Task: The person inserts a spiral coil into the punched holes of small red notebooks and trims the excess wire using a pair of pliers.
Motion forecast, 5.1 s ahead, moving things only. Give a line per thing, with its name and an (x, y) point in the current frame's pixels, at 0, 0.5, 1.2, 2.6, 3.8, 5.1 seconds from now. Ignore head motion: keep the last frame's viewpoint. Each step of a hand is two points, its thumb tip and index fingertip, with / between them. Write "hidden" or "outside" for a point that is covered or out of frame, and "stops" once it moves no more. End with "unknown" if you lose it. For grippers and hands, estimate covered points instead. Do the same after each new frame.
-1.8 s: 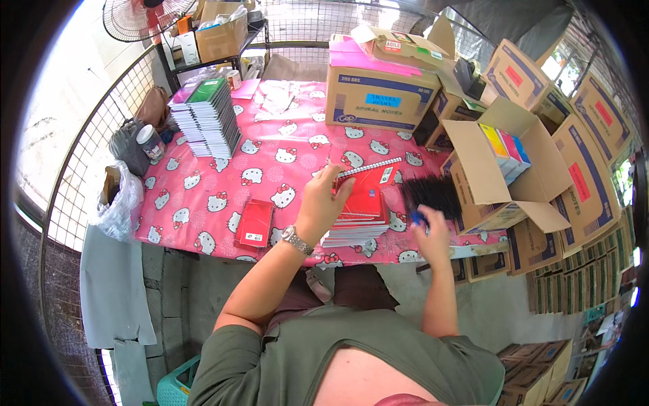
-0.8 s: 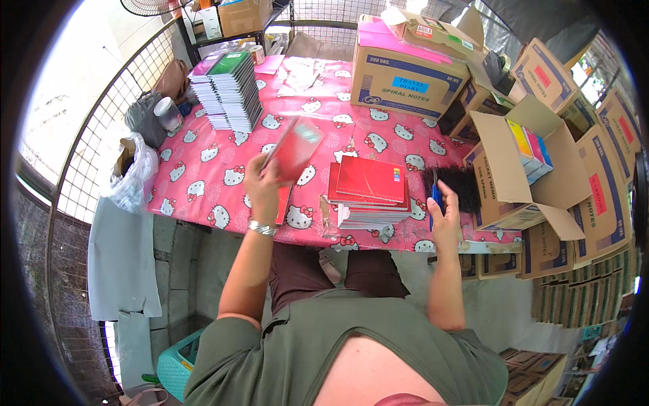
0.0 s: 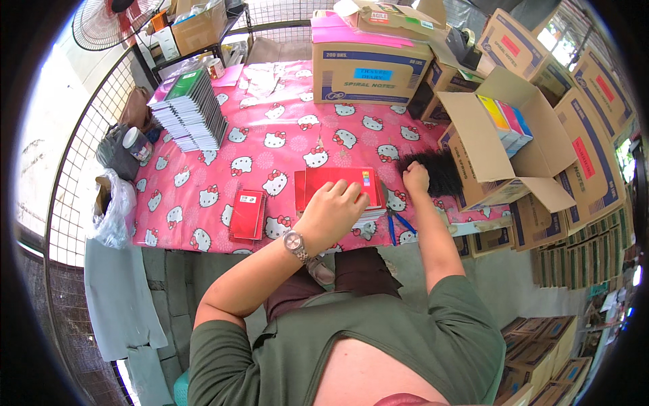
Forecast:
small red notebook: (340, 183) (360, 190) (361, 193) (353, 190) (355, 185) (356, 183)
dark green pad: hidden hidden hidden (395, 155) (389, 137) (374, 142)
black spiral coil: hidden (399, 177) (396, 185) (385, 186) (395, 182) (373, 175)
left hand: (353, 211)/(357, 199) (362, 176)/(361, 167) (367, 179)/(367, 168) (363, 185)/(351, 165) (358, 175)/(354, 155) (343, 170)/(336, 153)
right hand: (408, 172)/(410, 168) (388, 179)/(383, 165) (390, 178)/(381, 161) (417, 155)/(379, 149) (413, 127)/(378, 129) (398, 137)/(358, 139)

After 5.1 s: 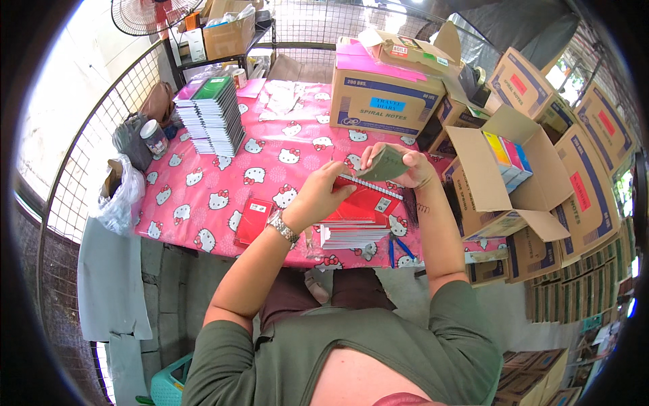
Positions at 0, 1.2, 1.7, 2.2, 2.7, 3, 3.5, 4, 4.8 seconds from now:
small red notebook: (365, 200) (364, 188) (362, 176) (366, 180) (262, 220) (262, 224) (258, 220) stops
small red notebook: hidden (342, 210) (342, 210) (342, 210) (342, 210) (342, 210) (355, 199) (379, 197) (377, 198)
blue-handled pliers: (396, 247) (409, 211) (355, 203) (351, 204) (398, 223) (386, 247) stops
black spiral coil: (383, 191) (365, 172) (361, 161) (364, 167) (272, 222) (271, 225) (246, 217) stops
left hand: (353, 188)/(348, 172) (347, 174)/(339, 174) (345, 183)/(336, 179) (339, 185)/(341, 178) (269, 178)/(266, 176) (267, 194)/(267, 181) (353, 229)/(360, 221) (367, 187)/(365, 179) (372, 195)/(372, 184)
right hand: (406, 162)/(370, 161) (399, 216)/(417, 196) (354, 218)/(364, 189) (352, 222)/(358, 192) (391, 231)/(398, 218) (401, 209)/(407, 205) (424, 197)/(425, 191) (390, 187)/(387, 174) (385, 192)/(383, 173)

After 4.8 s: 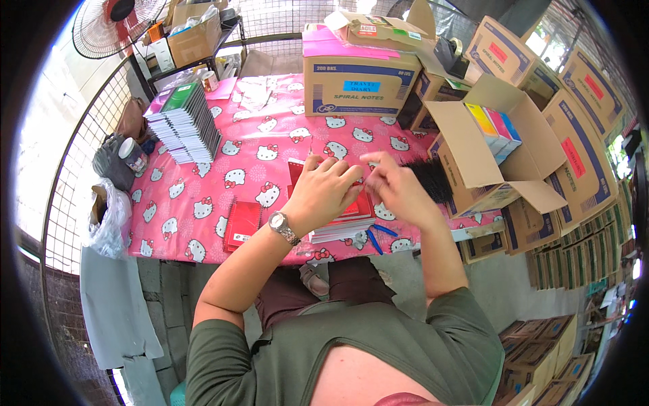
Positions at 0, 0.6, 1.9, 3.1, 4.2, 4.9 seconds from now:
small red notebook: (347, 200) (341, 202) (336, 198) (328, 184) (340, 182) (317, 167)
blue-handled pliers: (376, 234) (376, 234) (376, 234) (376, 234) (330, 206) (294, 238)
black spiral coil: (376, 189) (385, 200) (358, 189) (333, 161) (341, 165) (317, 159)
left hand: (356, 186)/(354, 174) (356, 193)/(351, 178) (356, 191)/(340, 167) (326, 173)/(317, 174) (317, 180)/(318, 167) (297, 186)/(297, 173)
right hand: (370, 181)/(366, 161) (360, 188)/(365, 179) (377, 174)/(354, 168) (370, 210)/(380, 189) (337, 214)/(339, 187) (327, 221)/(316, 204)

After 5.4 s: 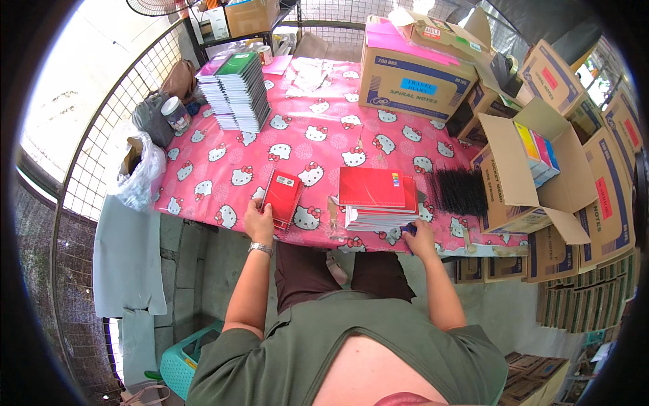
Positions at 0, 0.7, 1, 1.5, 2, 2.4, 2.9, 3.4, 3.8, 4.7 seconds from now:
small red notebook: (371, 188) (382, 189) (401, 187) (401, 189) (396, 189) (405, 194) (395, 193) stops
dark green pad: hidden hidden hidden hidden hidden hidden (431, 179) (419, 173) (411, 164) (411, 149)
black spiral coil: hidden hidden (426, 179) (430, 185) (432, 191) (441, 199) (428, 195) (415, 184) (410, 176) (407, 176)
left hand: (268, 205)/(259, 200) (384, 217)/(390, 208) (396, 179)/(395, 171) (400, 179)/(397, 171) (401, 186)/(407, 172) (409, 191)/(409, 181) (400, 192)/(389, 171) (381, 176)/(384, 160) (378, 171)/(380, 159) (382, 169)/(380, 154)
right hand: (408, 228)/(413, 219) (451, 189)/(453, 183) (425, 184)/(424, 170) (425, 191)/(424, 179) (428, 186)/(423, 174) (423, 177)/(431, 184) (449, 184)/(418, 160) (433, 191)/(407, 169) (426, 178)/(401, 158) (408, 155)/(403, 149)

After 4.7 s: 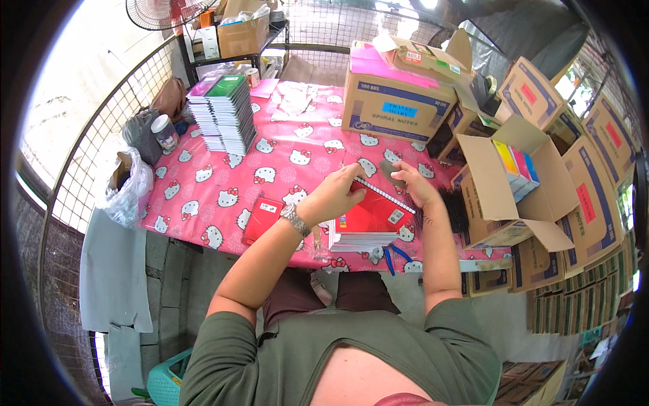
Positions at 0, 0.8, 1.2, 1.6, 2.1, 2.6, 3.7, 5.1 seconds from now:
small red notebook: (378, 209) (377, 195) (382, 193) (288, 207) (317, 221) stops
small red notebook: hidden (367, 216) (367, 216) (367, 216) (367, 216) (356, 209) (351, 203) (396, 212)
blue-handled pliers: (392, 254) (399, 215) (365, 218) (414, 223) (393, 252) stops
dark green pad: (392, 172) hidden hidden hidden hidden hidden hidden (413, 218)
black spiral coil: (389, 198) (378, 181) (377, 184) (339, 203) (290, 228) stops
stack of red notebooks: (361, 233) (361, 233) (361, 233) (361, 233) (361, 233) (381, 231) (373, 230) (375, 233)
left hand: (365, 192)/(363, 178) (358, 189)/(354, 180) (348, 198)/(350, 189) (283, 169)/(282, 165) (301, 192)/(303, 177) (363, 197)/(356, 196) (349, 185)/(356, 188) (363, 206)/(373, 199)
right hand: (390, 177)/(386, 172) (392, 226)/(408, 202) (360, 234)/(368, 206) (406, 229)/(413, 217) (391, 242)/(392, 220) (385, 235)/(387, 211) (387, 238)/(386, 212) (407, 214)/(413, 210)

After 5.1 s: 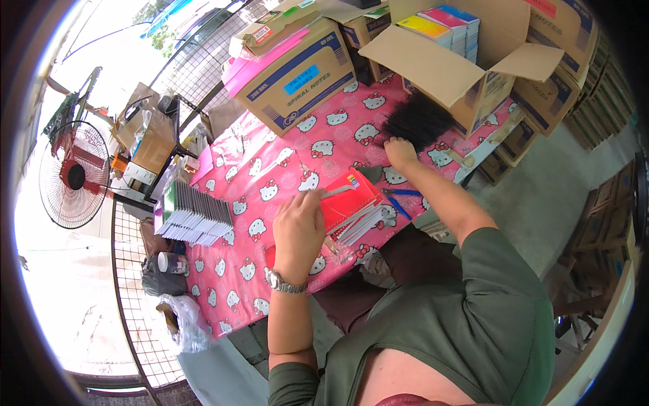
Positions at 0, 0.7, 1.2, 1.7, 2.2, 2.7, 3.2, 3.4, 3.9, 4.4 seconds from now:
small red notebook: (335, 199) (329, 195) (342, 196) (355, 192) (336, 199) (338, 202) (332, 204) (331, 202) (329, 199) (324, 181)
dark green pad: (371, 174) hidden hidden hidden (348, 168) (346, 171) (328, 165) (319, 167) (312, 170) hidden
black spiral coil: hidden (348, 174) (356, 179) (385, 173) (351, 181) (358, 184) (331, 191) (325, 189) (323, 184) (314, 170)
left hand: (319, 207)/(321, 193) (344, 181)/(329, 180) (344, 187)/(334, 176) (345, 188)/(338, 180) (337, 196)/(318, 185) (336, 200)/(318, 188) (317, 198)/(303, 186) (304, 199)/(296, 189) (306, 194)/(299, 186) (293, 190)/(289, 185)
right hand: (388, 152)/(389, 145) (346, 173)/(337, 167) (351, 186)/(339, 165) (354, 170)/(360, 164) (331, 172)/(329, 177) (319, 176)/(319, 178) (307, 173)/(307, 178) (299, 160)/(299, 173) (297, 180)/(300, 179) (358, 174)/(359, 165)

